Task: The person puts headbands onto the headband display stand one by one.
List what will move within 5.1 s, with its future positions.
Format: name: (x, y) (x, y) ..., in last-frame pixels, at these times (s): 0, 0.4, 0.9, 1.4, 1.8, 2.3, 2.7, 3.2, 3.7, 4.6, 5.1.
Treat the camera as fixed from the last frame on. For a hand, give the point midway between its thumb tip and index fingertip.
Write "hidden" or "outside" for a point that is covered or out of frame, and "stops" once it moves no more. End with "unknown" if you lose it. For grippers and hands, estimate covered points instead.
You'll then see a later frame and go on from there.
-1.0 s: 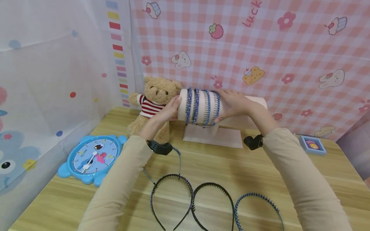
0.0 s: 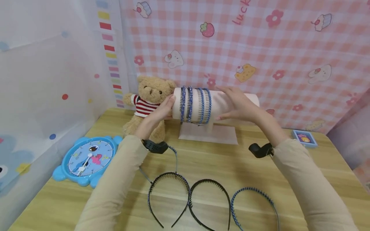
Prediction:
blue toothed headband: (168, 156) (168, 156) (168, 155) (168, 154) (176, 144) (196, 148) (230, 151) (257, 135) (259, 113) (254, 108) (247, 110)
right hand: (213, 103) (198, 128) (176, 149) (182, 147) (190, 144) (201, 140) (231, 135) (256, 127) (251, 118) (251, 106) (237, 107)

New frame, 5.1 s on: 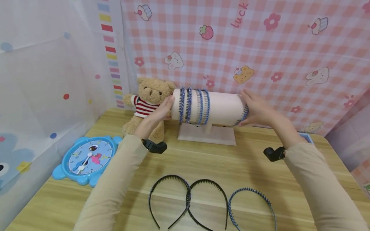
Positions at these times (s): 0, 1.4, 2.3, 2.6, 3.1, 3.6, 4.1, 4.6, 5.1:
blue toothed headband: (245, 112) (224, 108) (219, 108) stops
blue toothed headband: (252, 207) (252, 207) (252, 207) (252, 207) (253, 206) (259, 173) (261, 147) (261, 118) (253, 112)
right hand: (235, 108) (218, 106) (239, 106) (251, 130) (246, 181) (261, 156) (269, 136) (259, 116) (248, 111)

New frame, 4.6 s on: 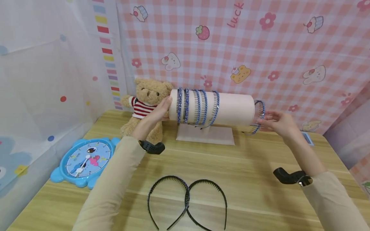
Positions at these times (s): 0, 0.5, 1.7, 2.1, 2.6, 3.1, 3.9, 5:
blue toothed headband: (258, 117) (251, 111) (236, 109) (229, 109) (226, 109) stops
black toothed headband: (207, 203) (207, 203) (207, 203) (207, 203) (207, 203) (207, 203) (207, 203) (218, 200)
right hand: (256, 115) (246, 111) (230, 105) (222, 105) (218, 106) (216, 107) (221, 114) (213, 175)

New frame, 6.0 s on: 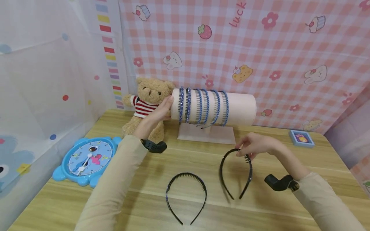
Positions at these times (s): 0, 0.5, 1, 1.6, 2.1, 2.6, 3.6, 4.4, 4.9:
black toothed headband: (236, 172) (251, 148) (259, 125) (255, 110) (253, 110) (249, 109) (233, 108) stops
right hand: (233, 150) (255, 131) (260, 112) (253, 105) (251, 103) (245, 106) (230, 106) (221, 123) (188, 172)

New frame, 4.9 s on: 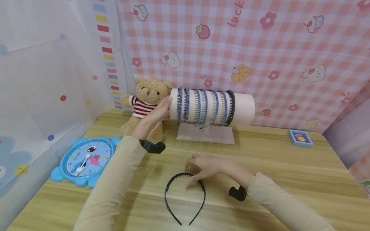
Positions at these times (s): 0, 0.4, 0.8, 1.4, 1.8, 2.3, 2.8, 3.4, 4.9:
black headband with blue beads: (185, 196) (189, 191) (205, 187) (244, 162) (259, 144) (257, 119) (252, 111) (251, 110) (239, 109)
right hand: (187, 172) (193, 170) (211, 169) (252, 151) (262, 137) (255, 116) (247, 112) (250, 104) (238, 106)

